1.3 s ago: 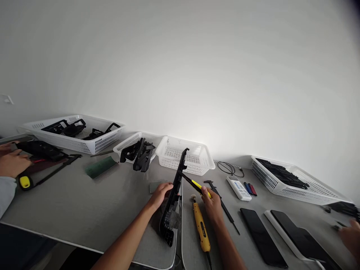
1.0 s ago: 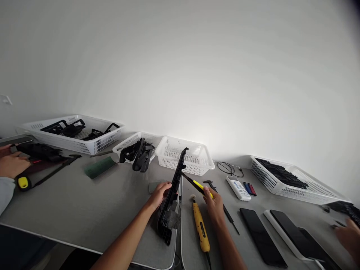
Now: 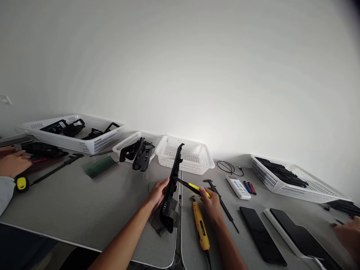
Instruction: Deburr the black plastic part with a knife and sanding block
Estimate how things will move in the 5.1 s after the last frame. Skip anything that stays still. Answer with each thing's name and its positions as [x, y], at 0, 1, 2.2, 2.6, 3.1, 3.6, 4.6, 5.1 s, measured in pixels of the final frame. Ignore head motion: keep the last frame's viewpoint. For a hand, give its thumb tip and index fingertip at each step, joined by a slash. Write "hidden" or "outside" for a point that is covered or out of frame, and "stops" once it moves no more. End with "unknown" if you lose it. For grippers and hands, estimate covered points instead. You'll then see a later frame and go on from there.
long black plastic part: [172, 186] [181, 175] [179, 171] [176, 165] [173, 162] [180, 172] [176, 180] [173, 189]
left hand: [171, 177]/[176, 186] [180, 192]/[181, 181] [180, 195]/[180, 186] [176, 186]/[176, 178] [174, 184]/[174, 178] [178, 190]/[181, 186] [177, 186]/[180, 181] [174, 183]/[177, 180]
right hand: [205, 190]/[205, 199] [199, 187]/[202, 198] [197, 189]/[202, 200] [201, 188]/[204, 199] [200, 187]/[205, 199] [202, 186]/[208, 198] [198, 188]/[203, 198] [195, 190]/[200, 200]

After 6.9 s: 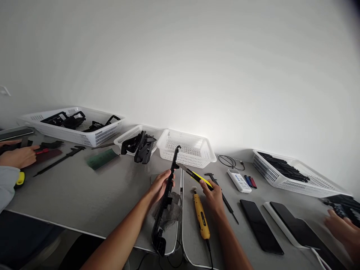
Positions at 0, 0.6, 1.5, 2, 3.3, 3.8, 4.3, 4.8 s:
long black plastic part: [166, 197] [167, 199] [161, 207] [160, 208] [175, 183] [182, 175] [179, 173] [178, 171]
yellow and black utility knife: [196, 176] [194, 177] [202, 173] [196, 176] [196, 174] [203, 171] [197, 174] [193, 176]
left hand: [171, 170]/[175, 171] [172, 172]/[177, 172] [179, 181]/[179, 184] [179, 180]/[178, 184] [179, 180]/[183, 173] [179, 187]/[182, 171] [177, 186]/[179, 183] [178, 182]/[177, 182]
right hand: [201, 180]/[205, 191] [201, 180]/[205, 190] [206, 178]/[209, 189] [203, 180]/[206, 190] [202, 180]/[200, 181] [205, 179]/[204, 182] [201, 180]/[200, 182] [198, 181]/[198, 184]

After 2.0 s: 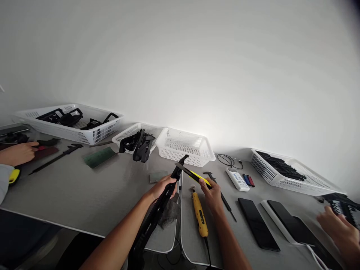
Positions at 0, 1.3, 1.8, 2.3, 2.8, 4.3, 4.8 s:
long black plastic part: [159, 206] [173, 181] [180, 173] [177, 172] [176, 170] [177, 158] [176, 158]
yellow and black utility knife: [194, 175] [195, 172] [201, 169] [195, 172] [191, 174] [191, 181] [193, 180]
left hand: [177, 179]/[177, 182] [178, 179]/[182, 172] [177, 185]/[180, 169] [176, 185]/[178, 182] [176, 180]/[175, 181] [180, 184]/[179, 175] [180, 182]/[179, 175]
right hand: [201, 178]/[205, 188] [200, 179]/[199, 180] [204, 177]/[202, 180] [200, 179]/[198, 181] [197, 179]/[196, 182] [197, 183]/[198, 189] [200, 182]/[203, 190]

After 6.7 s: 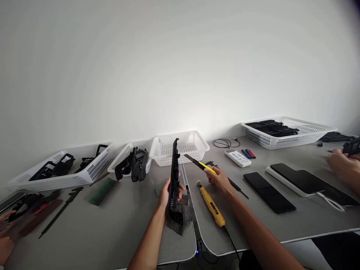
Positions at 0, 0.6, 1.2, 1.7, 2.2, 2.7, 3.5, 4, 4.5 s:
long black plastic part: [174, 181] [173, 181] [179, 181] [172, 184] [180, 184] [179, 185] [186, 185] [188, 192] [184, 190]
yellow and black utility knife: [201, 165] [207, 169] [202, 174] stops
grey and white sanding block: [158, 190] [158, 190] [158, 190] [163, 188] [168, 187] [172, 186] [185, 182] [189, 179] [200, 168]
left hand: [171, 176]/[181, 173] [170, 175]/[180, 173] [174, 177]/[182, 178] [170, 181]/[171, 183] [176, 181]/[176, 182] [174, 185]/[176, 176] [185, 181]/[187, 179] [182, 180]/[188, 178] [183, 180]/[184, 179]
right hand: [204, 170]/[208, 176] [207, 173]/[206, 163] [201, 175]/[199, 170] [202, 174]/[200, 175] [190, 188]/[183, 175] [187, 194]/[180, 181] [188, 185]/[185, 185] [193, 178]/[195, 182] [203, 169]/[206, 173]

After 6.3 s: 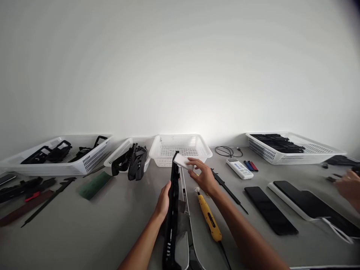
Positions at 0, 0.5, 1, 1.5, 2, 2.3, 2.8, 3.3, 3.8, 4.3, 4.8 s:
long black plastic part: [173, 210] [178, 202] [181, 208] [175, 207] [170, 205] [171, 204] [170, 205] [169, 206] [169, 204] [165, 202] [173, 200]
grey and white sanding block: [183, 162] [185, 166] [182, 172] [186, 174] [183, 172] [183, 172] [186, 167] [185, 169] [183, 172] [181, 176] [185, 173]
left hand: [172, 181]/[178, 181] [183, 179]/[186, 180] [186, 187]/[186, 197] [185, 184]/[181, 197] [170, 174]/[175, 192] [170, 173]/[177, 190] [174, 174]/[177, 193] [173, 175]/[176, 193] [167, 170]/[176, 187] [164, 169]/[173, 184] [174, 174]/[177, 184]
right hand: [191, 172]/[187, 167] [190, 174]/[185, 168] [190, 177]/[182, 173] [194, 180]/[185, 174] [190, 181]/[182, 173] [189, 181]/[182, 173] [191, 175]/[185, 168] [191, 176]/[185, 169] [190, 179]/[183, 173] [189, 181]/[182, 173] [189, 178]/[184, 170]

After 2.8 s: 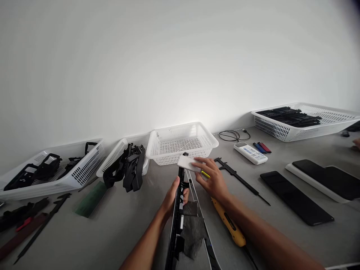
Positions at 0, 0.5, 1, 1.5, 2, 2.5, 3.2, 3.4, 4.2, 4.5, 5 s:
long black plastic part: [178, 211] [177, 212] [176, 210] [172, 209] [181, 206] [178, 205] [175, 201] [175, 201] [185, 193] stops
grey and white sanding block: [189, 164] [188, 167] [187, 170] [186, 176] [190, 170] [189, 171] [199, 159] [187, 170] [191, 166] [192, 166] [196, 165]
left hand: [177, 175]/[184, 194] [176, 175]/[182, 194] [169, 171]/[181, 188] [164, 170]/[177, 185] [177, 175]/[183, 185] [175, 177]/[184, 183] [174, 176]/[182, 183] [174, 175]/[184, 180] [191, 185]/[193, 189] [191, 186]/[195, 184] [191, 186]/[192, 187]
right hand: [197, 172]/[189, 165] [197, 173]/[189, 167] [196, 177]/[187, 171] [196, 181]/[186, 174] [195, 176]/[188, 168] [194, 177]/[188, 169] [201, 166]/[198, 159] [193, 176]/[188, 168] [194, 174]/[190, 164] [198, 172]/[191, 165] [201, 171]/[194, 163]

